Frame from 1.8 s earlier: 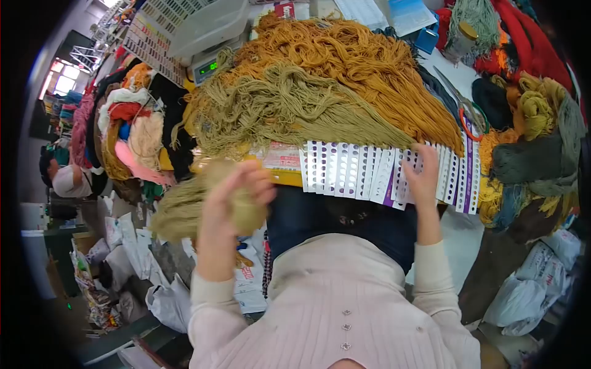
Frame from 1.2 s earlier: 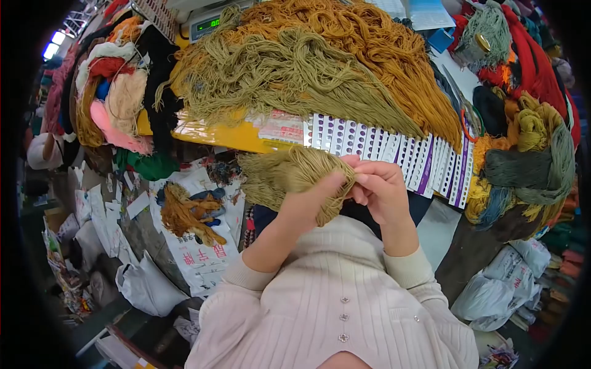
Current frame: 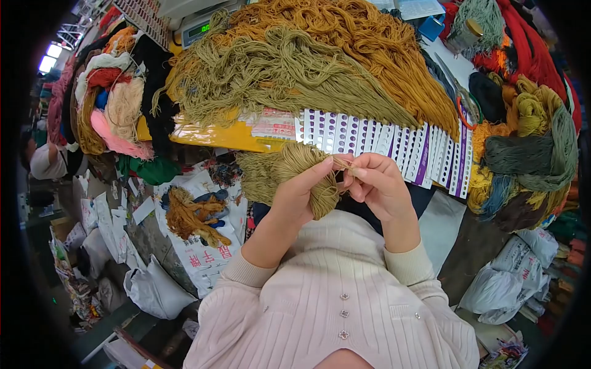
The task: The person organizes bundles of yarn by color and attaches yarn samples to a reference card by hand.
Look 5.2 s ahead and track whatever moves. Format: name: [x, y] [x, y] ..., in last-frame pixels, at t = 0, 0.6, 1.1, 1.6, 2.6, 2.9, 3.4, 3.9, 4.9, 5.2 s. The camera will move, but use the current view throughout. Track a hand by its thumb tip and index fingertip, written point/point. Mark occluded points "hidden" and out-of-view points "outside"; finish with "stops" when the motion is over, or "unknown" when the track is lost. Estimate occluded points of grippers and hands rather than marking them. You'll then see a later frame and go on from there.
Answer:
large olive-green yarn bundle: [288, 171] [292, 170] [294, 172] [293, 172] [292, 173] [295, 173] [298, 173] [297, 172] [302, 176] [307, 178]
left hand: [328, 159]/[350, 158] [322, 159]/[348, 156] [329, 163]/[350, 158] [331, 165]/[348, 161] [316, 161]/[341, 167] [316, 159]/[348, 159] [326, 164]/[351, 161] [328, 168]/[345, 169] [342, 183]/[350, 175] [345, 183]/[349, 183]
right hand: [360, 169]/[353, 171] [364, 165]/[359, 169] [353, 175]/[348, 176] [356, 174]/[350, 174] [368, 173]/[362, 171] [357, 173]/[348, 172] [354, 181]/[349, 179] [365, 180]/[362, 178] [363, 181]/[361, 179] [376, 196]/[376, 198]

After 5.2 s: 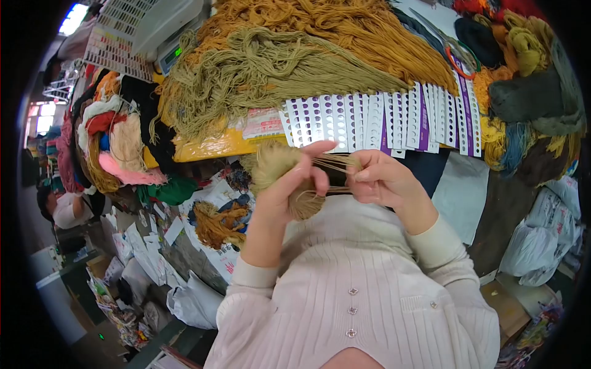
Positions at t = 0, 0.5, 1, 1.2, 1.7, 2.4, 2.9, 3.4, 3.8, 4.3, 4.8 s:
large olive-green yarn bundle: [279, 171] [217, 169] [258, 117] [358, 70] [384, 72] [390, 73] [396, 78] [369, 85] [396, 73] [324, 73] [122, 167]
thin bunch of olive-green yarn strands: [340, 164] [429, 131] [516, 110] [485, 107] [484, 107] [479, 108] [477, 98] [421, 80] [371, 44] [379, 66] hidden
left hand: [319, 167]/[326, 166] [156, 157]/[154, 159] [273, 59]/[285, 56] [425, 87]/[423, 87] [427, 91]/[425, 96] [420, 83]/[420, 85] [428, 89]/[428, 94] [363, 29]/[366, 38] [413, 75]/[416, 72] [315, 38]/[317, 41] [57, 168]/[58, 170]
right hand: [359, 174]/[360, 176] [526, 129]/[521, 122] [482, 83]/[479, 83] [445, 93]/[446, 91] [436, 104]/[441, 93] [438, 101]/[440, 92] [445, 92]/[444, 86] [437, 95]/[436, 95] [436, 89]/[432, 87] [428, 99]/[431, 85] [464, 154]/[467, 149]

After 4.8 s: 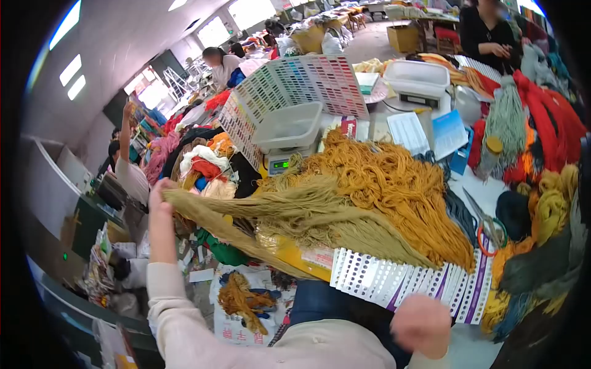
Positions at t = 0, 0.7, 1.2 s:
large olive-green yarn bundle: [212, 220] [249, 270] [269, 268]
left hand: [167, 178]/[167, 179] [249, 245]/[259, 245] [280, 256]/[289, 255]
right hand: [404, 319]/[406, 316] [323, 305]/[323, 298] [353, 289]/[352, 282]

